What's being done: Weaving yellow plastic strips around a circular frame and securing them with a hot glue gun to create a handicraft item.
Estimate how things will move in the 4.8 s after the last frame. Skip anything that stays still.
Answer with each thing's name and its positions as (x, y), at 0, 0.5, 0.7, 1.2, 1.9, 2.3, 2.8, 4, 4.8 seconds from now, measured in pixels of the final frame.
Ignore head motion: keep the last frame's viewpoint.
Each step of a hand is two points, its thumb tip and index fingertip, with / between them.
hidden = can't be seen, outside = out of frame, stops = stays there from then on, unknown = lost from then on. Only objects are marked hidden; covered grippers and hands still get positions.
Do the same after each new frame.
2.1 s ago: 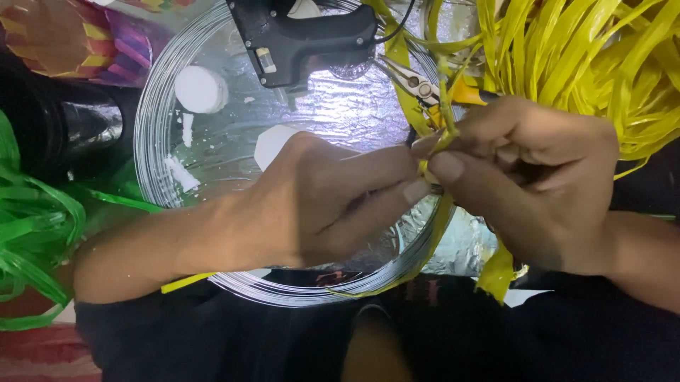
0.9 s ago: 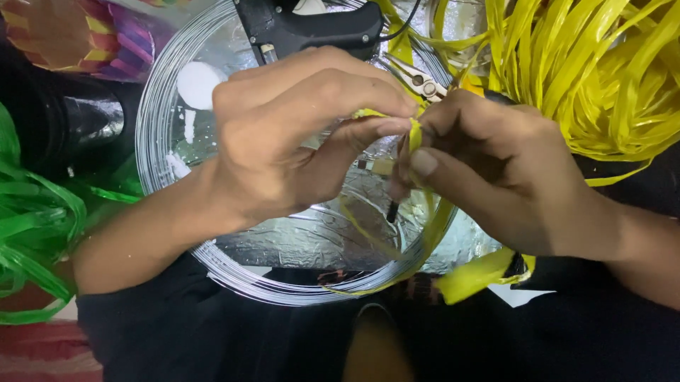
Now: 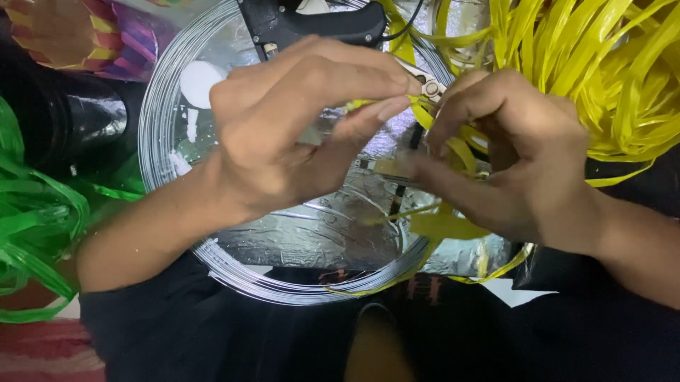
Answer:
thin wire wrapped in yellow plastic strip: (414, 102) (412, 97) (414, 106) (438, 120) (433, 110) (417, 120) (415, 107) (428, 118) (417, 129)
yellow plastic strip with a wide end: (457, 226) (446, 220) (455, 230) (444, 210) (457, 242) (432, 220) (456, 229) (435, 238) (462, 260)
left hand: (405, 98)/(399, 86) (403, 94)/(395, 83) (398, 100)/(395, 93) (398, 123)/(405, 114) (393, 138)/(415, 124) (388, 114)/(409, 115) (396, 97)/(401, 91) (408, 104)/(416, 109) (415, 124)/(415, 120)
right hand: (396, 171)/(440, 134) (410, 144)/(420, 136) (435, 150)/(449, 175) (484, 96)/(516, 91) (440, 114)/(470, 67) (370, 148)/(428, 103) (424, 155)/(447, 113) (452, 99)/(478, 112) (424, 126)/(454, 122)

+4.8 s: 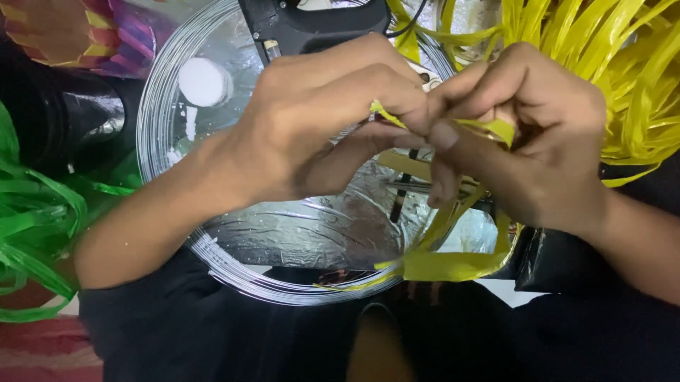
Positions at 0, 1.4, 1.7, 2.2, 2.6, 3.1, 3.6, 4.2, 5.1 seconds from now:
thin wire wrapped in yellow plastic strip: (423, 132) (471, 85) (451, 117) (536, 40) (491, 75) (439, 97) (433, 109) (520, 93) (527, 82)
yellow plastic strip with a wide end: (467, 265) (510, 244) (510, 261) (556, 246) (531, 261) (451, 254) (398, 277) (397, 261) (394, 255)
left hand: (422, 127)/(422, 122) (372, 184)/(381, 204) (438, 151)/(441, 42) (82, 8)/(179, 64) (340, 117)/(380, 131) (446, 142)/(453, 105) (405, 135)/(405, 138) (438, 165)/(446, 123) (433, 169)/(453, 193)
right hand: (430, 128)/(462, 124) (490, 60)/(491, 62) (460, 122)/(500, 115) (558, 17)/(608, 27) (507, 53)/(526, 65) (441, 95)/(483, 94) (434, 109)/(462, 74) (540, 85)/(504, 80) (536, 69)/(527, 75)

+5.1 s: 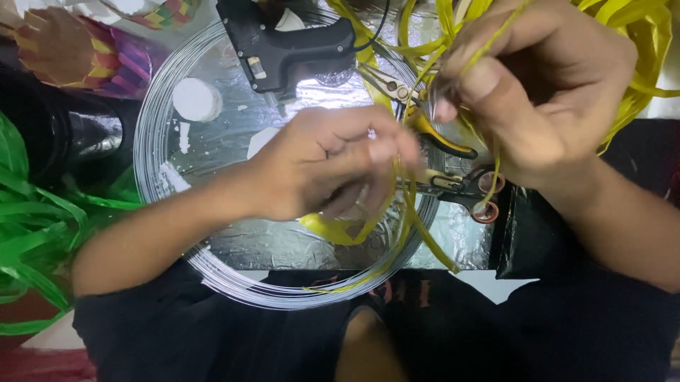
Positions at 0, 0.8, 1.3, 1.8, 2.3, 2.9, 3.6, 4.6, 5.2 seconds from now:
thin wire wrapped in yellow plastic strip: (462, 72) (416, 88) (440, 101) (362, 113) (363, 119) (373, 107) (368, 107) (422, 117) (417, 85)
yellow plastic strip with a wide end: (367, 230) (366, 226) (367, 222) (362, 226) (380, 246) (380, 245) (360, 218) (451, 239) (359, 231)
left hand: (392, 149)/(415, 173) (394, 120)/(398, 144) (392, 148)/(401, 178) (373, 75)/(367, 77) (350, 66)/(380, 59) (378, 93)/(371, 104) (369, 75)/(367, 74) (441, 80)/(436, 73) (385, 80)/(415, 87)
right hand: (465, 59)/(463, 67) (420, 83)/(417, 87) (424, 111)/(420, 103) (361, 127)/(372, 136) (365, 150)/(373, 147) (369, 135)/(374, 129) (374, 119)/(375, 120) (435, 137)/(433, 152) unknown

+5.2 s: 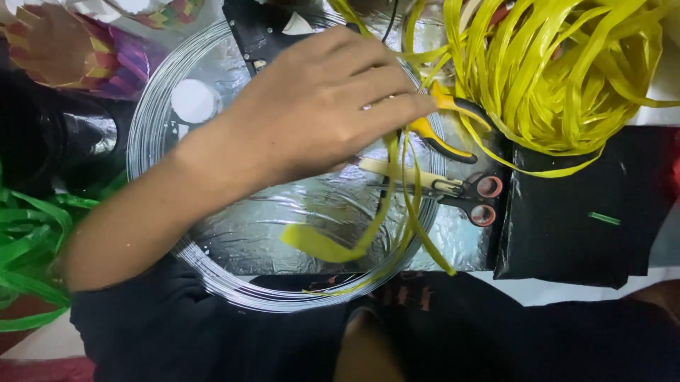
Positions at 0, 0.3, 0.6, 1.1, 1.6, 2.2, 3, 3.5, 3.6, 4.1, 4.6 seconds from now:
thin wire wrapped in yellow plastic strip: (425, 95) (441, 94) (400, 125) (397, 140) (407, 143) (402, 131) (402, 155) (401, 156) (403, 161) (397, 155) (415, 148)
yellow plastic strip with a wide end: (367, 239) (355, 213) stops
left hand: (394, 89)/(424, 97) (431, 77)/(435, 89) (394, 120)/(363, 112) (369, 95)/(368, 121) (413, 132)/(364, 130) (380, 92)/(380, 108) (381, 124)/(373, 142) (395, 146)/(364, 149) (403, 147)/(355, 155) (391, 123)/(356, 146) (411, 133)/(364, 153)

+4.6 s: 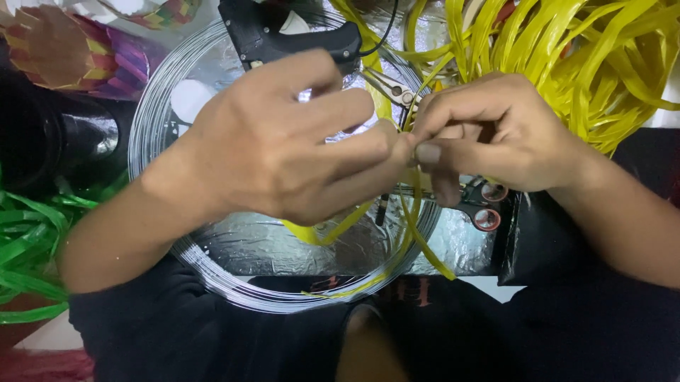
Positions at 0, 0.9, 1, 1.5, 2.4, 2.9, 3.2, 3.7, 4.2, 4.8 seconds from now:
thin wire wrapped in yellow plastic strip: (414, 151) (400, 147) (398, 147) (410, 150) (413, 140) (408, 150) (423, 117) (443, 73) (465, 57) (394, 143)
left hand: (408, 137)/(361, 157) (385, 148)/(363, 144) (383, 148)/(361, 144) (402, 142)/(363, 155) (400, 133)/(390, 120) (401, 118)/(356, 145) (401, 118)/(380, 43) (373, 114)/(370, 30) (92, 60)/(165, 55) (333, 135)/(345, 151)
right hand: (416, 155)/(411, 162) (412, 157)/(414, 146) (413, 154)/(412, 144) (415, 154)/(414, 161) (419, 141)/(415, 153) (414, 149)/(416, 155) (430, 117)/(434, 130) (461, 71)/(470, 88) (479, 62)/(480, 76) (404, 155)/(399, 144)

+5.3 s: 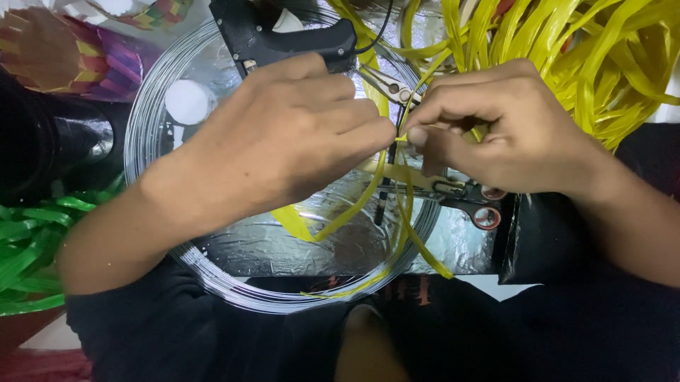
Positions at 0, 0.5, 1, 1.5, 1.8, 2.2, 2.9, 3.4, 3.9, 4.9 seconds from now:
thin wire wrapped in yellow plastic strip: (402, 139) (419, 120) (417, 150) (391, 157) (393, 157) (405, 147) (405, 146) (394, 152) (367, 120) (402, 145)
left hand: (376, 119)/(351, 143) (385, 115)/(382, 121) (413, 149)/(368, 160) (334, 146)/(326, 161) (349, 134)/(330, 159) (377, 111)/(333, 157) (377, 141)/(353, 160) (375, 147)/(336, 151) (343, 116)/(312, 131) (366, 148)/(346, 158)
right hand: (406, 135)/(410, 151) (423, 121)/(418, 122) (422, 155)/(425, 167) (401, 166)/(407, 158) (405, 165)/(410, 160) (417, 146)/(411, 148) (449, 128)/(450, 123) (447, 165)/(428, 162) (585, 104)/(555, 99) (412, 144)/(428, 137)

